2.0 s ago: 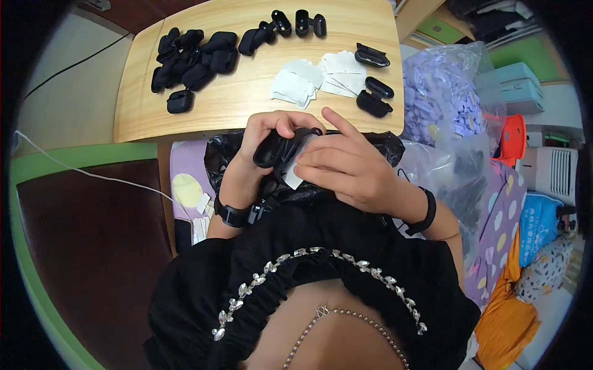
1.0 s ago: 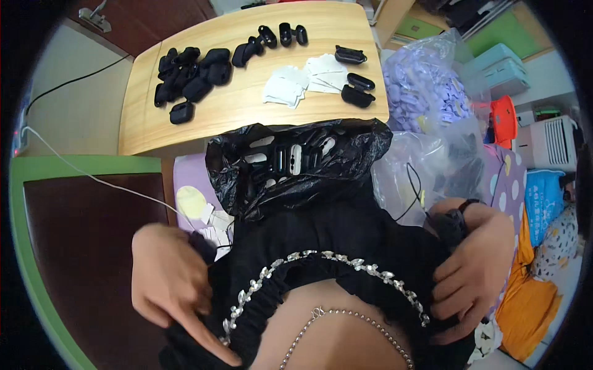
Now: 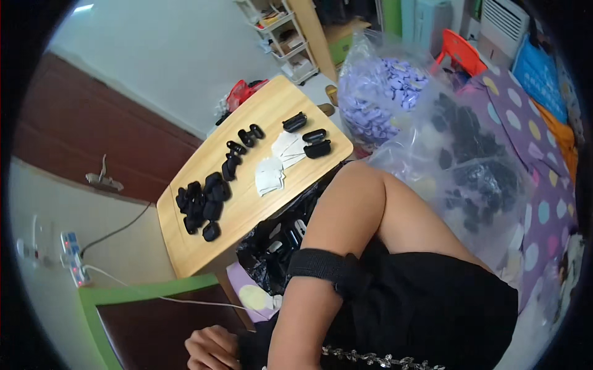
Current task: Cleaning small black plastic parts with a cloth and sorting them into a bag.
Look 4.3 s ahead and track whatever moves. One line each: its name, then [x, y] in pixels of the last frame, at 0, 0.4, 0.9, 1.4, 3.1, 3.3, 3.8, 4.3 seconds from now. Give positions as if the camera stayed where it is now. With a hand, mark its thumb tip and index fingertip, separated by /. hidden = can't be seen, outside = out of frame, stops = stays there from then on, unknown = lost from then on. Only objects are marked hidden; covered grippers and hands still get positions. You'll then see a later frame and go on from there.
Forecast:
black earbud case: hidden hidden [236, 347] [270, 282] [281, 213] [279, 214] [290, 201] [287, 198]
small white sheet: hidden hidden hidden hidden [265, 147] [279, 198] [290, 206] [291, 199]
left hand: outside outside [225, 356]/[257, 353] [254, 274]/[281, 267] [286, 225]/[274, 200] [293, 222]/[277, 194] [299, 219]/[284, 192] [296, 213]/[279, 189]
right hand: outside outside [346, 246]/[350, 243] [397, 265]/[398, 263] [263, 142]/[264, 138] [295, 205]/[283, 201] [304, 217]/[289, 209] [310, 214]/[286, 207]

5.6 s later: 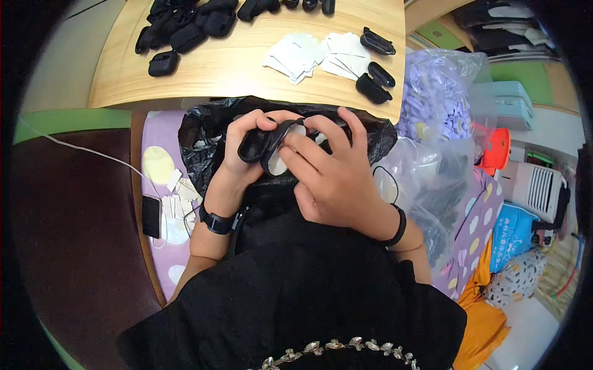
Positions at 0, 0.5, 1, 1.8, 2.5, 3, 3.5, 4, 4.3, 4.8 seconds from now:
black earbud case: [375, 84] [375, 84] [375, 84] [356, 74] [253, 132] [246, 110] [254, 64] [261, 61] [267, 63] [249, 121]
black plastic bag: [283, 176] [283, 176] [310, 154] [306, 146] [296, 138] stops
small white sheet: [281, 155] [280, 143] hidden hidden hidden hidden hidden hidden hidden hidden
small white sheet: hidden hidden hidden hidden hidden [287, 55] [287, 60] [289, 60] [334, 23] [282, 106]
left hand: [258, 123]/[290, 120] [260, 132]/[271, 118] [263, 169]/[279, 108] [314, 169]/[311, 116] [231, 125]/[252, 121] [215, 95]/[257, 112] [235, 58]/[266, 61] [255, 56]/[264, 63] [259, 54]/[270, 64] [247, 73]/[282, 86]
right hand: [306, 181]/[285, 157] [310, 179]/[290, 160] [377, 203]/[379, 146] [373, 104]/[374, 95] [283, 66]/[294, 56] [293, 58]/[295, 54] [292, 64]/[294, 58] [292, 58]/[293, 56] [338, 18]/[337, 20] [319, 120]/[298, 116]

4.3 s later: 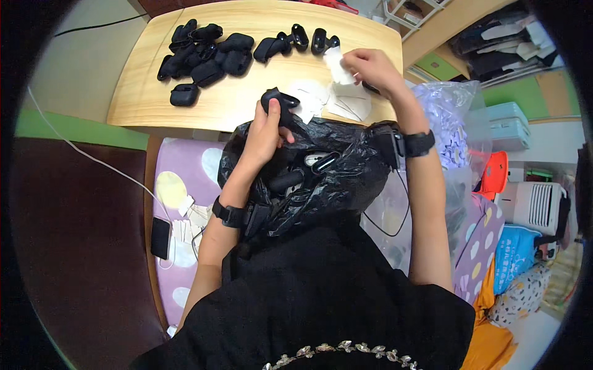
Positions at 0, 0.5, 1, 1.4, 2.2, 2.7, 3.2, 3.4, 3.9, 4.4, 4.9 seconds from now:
black earbud case: [278, 104] [266, 159] [291, 148] [292, 153] [305, 170] hidden hidden hidden hidden hidden hidden
black earbud case: [375, 83] [375, 83] [375, 83] [375, 83] [375, 83] [370, 82] [268, 206] [267, 186] [280, 166] [268, 154] [280, 146]
black plastic bag: [306, 174] [306, 174] [306, 174] [306, 174] [306, 174] [301, 184] [296, 181] stops
small white sheet: [337, 67] [297, 149] [289, 165] [291, 165] [308, 169] hidden hidden hidden hidden hidden hidden
small white sheet: hidden hidden hidden hidden hidden hidden hidden hidden [296, 98] [287, 145] [281, 154]
left hand: [272, 96]/[281, 105] [266, 118]/[295, 131] [288, 119]/[305, 137] [291, 127]/[301, 148] [298, 153]/[299, 168] [245, 205]/[240, 164] [289, 229]/[289, 171] [281, 197]/[270, 157] [282, 174]/[284, 139] [287, 165]/[287, 129] [283, 164]/[283, 128]
right hand: [341, 62]/[340, 63] [325, 161]/[310, 158] [314, 183]/[299, 163] [315, 182]/[298, 167] [312, 191]/[300, 176] [380, 90]/[381, 81] [304, 187]/[289, 190] [296, 104]/[296, 91] [296, 102]/[299, 96] [315, 154]/[303, 141] [299, 177]/[280, 156]

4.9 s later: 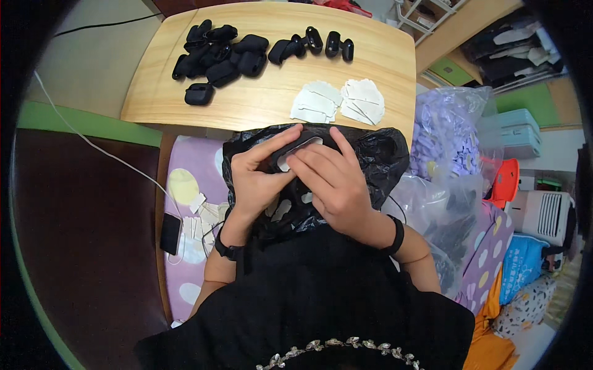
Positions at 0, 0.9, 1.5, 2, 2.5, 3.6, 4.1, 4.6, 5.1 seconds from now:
black earbud case: [339, 47] [339, 47] [339, 47] [339, 47] [341, 48] [327, 78] [314, 124] [320, 129] [309, 134]
black plastic bag: [306, 190] [320, 177] [317, 187] [319, 202] [298, 197] stops
small white sheet: hidden hidden hidden hidden hidden [411, 61] [322, 148] [340, 133] [322, 138]
left hand: [297, 165]/[298, 130] [295, 208]/[320, 182] [296, 202]/[314, 163] [228, 228]/[236, 160] [341, 47]/[325, 35] [333, 104]/[320, 74] [302, 89]/[343, 102] [319, 98]/[349, 121] [307, 99]/[334, 116]
right hand: [312, 179]/[294, 158] [351, 191]/[343, 182] [377, 214]/[367, 200] [412, 246]/[408, 234] [326, 93]/[328, 85] [428, 71]/[435, 51] [340, 172]/[330, 150] [345, 166]/[329, 146] [337, 177]/[310, 154]

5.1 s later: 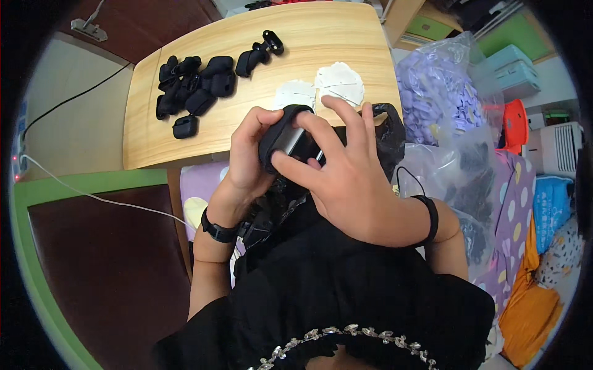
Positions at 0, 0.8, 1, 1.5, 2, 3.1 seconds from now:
black earbud case: [285, 137] [269, 130] [277, 120] [292, 126] [299, 127] hidden
small white sheet: [293, 140] [269, 140] hidden hidden hidden hidden
small white sheet: hidden [332, 78] [339, 62] [301, 151] hidden hidden
left hand: [267, 107]/[299, 114] [273, 162]/[267, 127] [289, 152]/[278, 117] [305, 157]/[291, 127] [306, 153]/[294, 129] [222, 147]/[221, 120]
right hand: [319, 172]/[284, 159] [338, 87]/[335, 79] [340, 68]/[339, 60] [324, 167]/[310, 151] [325, 164]/[304, 147] [319, 121]/[313, 115]

